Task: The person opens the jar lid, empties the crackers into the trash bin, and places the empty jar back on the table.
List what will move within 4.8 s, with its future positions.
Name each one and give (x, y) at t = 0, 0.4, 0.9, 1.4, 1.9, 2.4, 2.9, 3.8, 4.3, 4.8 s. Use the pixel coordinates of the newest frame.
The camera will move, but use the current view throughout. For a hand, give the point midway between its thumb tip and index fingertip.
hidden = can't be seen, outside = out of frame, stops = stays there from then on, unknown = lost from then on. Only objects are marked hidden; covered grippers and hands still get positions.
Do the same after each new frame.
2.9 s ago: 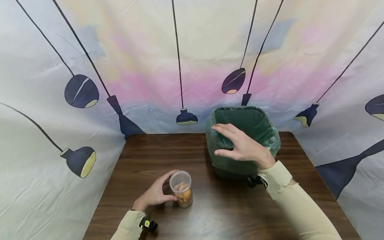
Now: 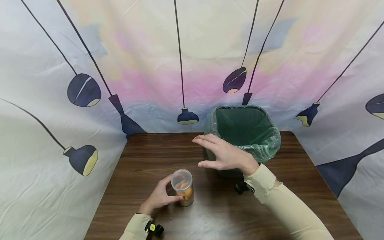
right hand: (191, 154) (189, 157) (187, 159) (186, 162) (183, 164) (183, 164) (184, 166) (182, 165) (182, 166) (181, 168)

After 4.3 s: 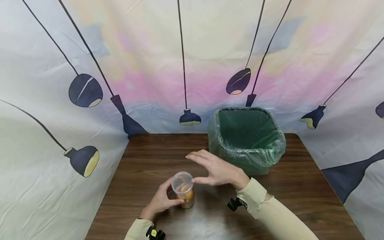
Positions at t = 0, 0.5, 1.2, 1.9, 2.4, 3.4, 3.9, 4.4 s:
right hand: (184, 170) (183, 172) (182, 173) (181, 177) (181, 179) (181, 185) (178, 186) (176, 186)

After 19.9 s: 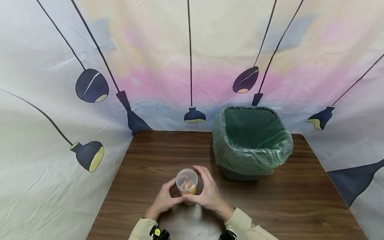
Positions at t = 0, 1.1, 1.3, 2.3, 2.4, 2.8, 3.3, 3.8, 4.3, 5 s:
translucent round plastic jar lid: (187, 179) (187, 180) (187, 180) (188, 174) (189, 173) (192, 169) (196, 166) (199, 167) (201, 168) (204, 170)
right hand: (183, 182) (180, 181) (180, 181) (183, 174) (183, 173) (186, 169) (190, 167) (193, 168) (195, 169) (198, 171)

